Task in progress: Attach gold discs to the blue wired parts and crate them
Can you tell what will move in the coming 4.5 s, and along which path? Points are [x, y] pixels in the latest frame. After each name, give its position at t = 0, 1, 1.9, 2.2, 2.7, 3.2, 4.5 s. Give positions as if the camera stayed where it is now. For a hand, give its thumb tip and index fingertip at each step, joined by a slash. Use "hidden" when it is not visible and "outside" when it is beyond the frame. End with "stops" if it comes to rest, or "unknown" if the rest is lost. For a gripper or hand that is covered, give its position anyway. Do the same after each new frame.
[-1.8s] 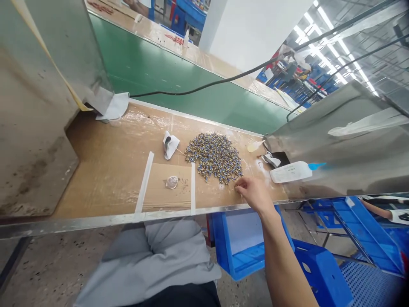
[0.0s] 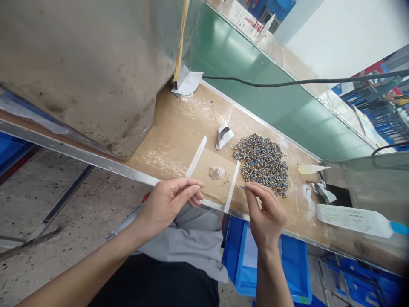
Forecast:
blue wired part: [242, 187] [222, 172] [233, 169] [214, 182] [211, 185] [211, 185] [208, 187]
left hand: [200, 186]/[205, 188] [204, 184]/[204, 178] [208, 185]/[208, 179] [214, 189]/[215, 181] [212, 189]/[216, 181] [211, 189]/[216, 179] [207, 189]/[216, 184]
right hand: [249, 190]/[247, 187] [231, 175]/[223, 171] [240, 172]/[236, 167] [223, 186]/[219, 182] [219, 188]/[215, 182] [217, 188]/[212, 183] [215, 194]/[208, 189]

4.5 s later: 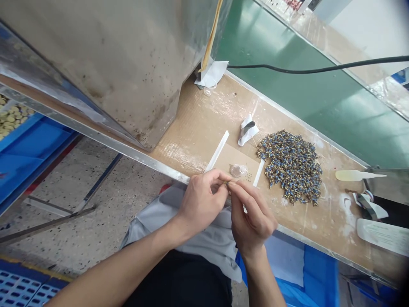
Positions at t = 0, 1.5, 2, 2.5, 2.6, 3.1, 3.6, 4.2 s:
blue wired part: [228, 184] [242, 206] [251, 216] [267, 228] [269, 238] hidden hidden hidden
gold disc: hidden [241, 200] [249, 207] [266, 222] [270, 235] hidden hidden hidden
left hand: [227, 186]/[237, 182] [231, 200]/[235, 208] [240, 209]/[246, 216] [261, 224]/[258, 228] [270, 235]/[260, 238] [286, 266]/[267, 257] [275, 260]/[259, 254] [264, 246]/[250, 242]
right hand: [235, 192]/[229, 186] [245, 218]/[253, 217] [254, 209]/[255, 207] [274, 227]/[277, 225] [278, 239]/[280, 238] [279, 228]/[276, 226] [265, 214]/[268, 214] [291, 228]/[283, 231]

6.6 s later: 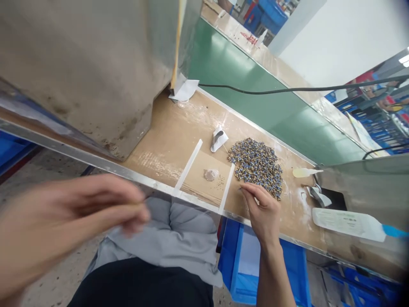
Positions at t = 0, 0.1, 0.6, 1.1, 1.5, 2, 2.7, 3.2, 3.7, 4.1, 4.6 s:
blue wired part: [240, 188] [237, 187] [223, 175] [215, 173] [216, 172] [218, 168] [206, 193] [205, 193] [205, 196] [203, 203] [207, 204]
gold disc: hidden hidden [191, 181] [192, 183] [193, 183] [193, 183] [202, 193] [201, 194] [201, 194] [202, 198] [207, 198]
right hand: [247, 190]/[240, 187] [244, 189]/[237, 186] [232, 178]/[227, 174] [224, 176]/[215, 174] [225, 175]/[217, 172] [226, 169]/[219, 167] [213, 194]/[210, 192] [213, 196]/[209, 194] [214, 201]/[206, 197] [210, 212]/[202, 206] [217, 210]/[217, 200]

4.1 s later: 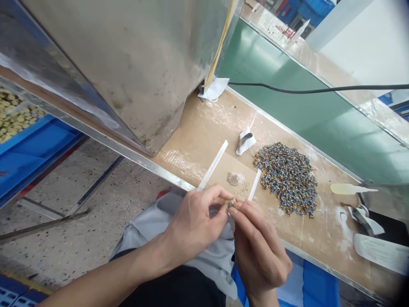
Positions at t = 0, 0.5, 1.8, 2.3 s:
blue wired part: [229, 208] [232, 210] [259, 264] hidden
gold disc: [229, 203] [233, 203] [261, 262] hidden
left hand: [229, 208]/[238, 204] [227, 208]/[236, 202] [262, 263]/[244, 252] [264, 264]/[246, 253]
right hand: [236, 220]/[231, 213] [243, 218]/[245, 208] [268, 272]/[270, 261] [271, 231]/[269, 233]

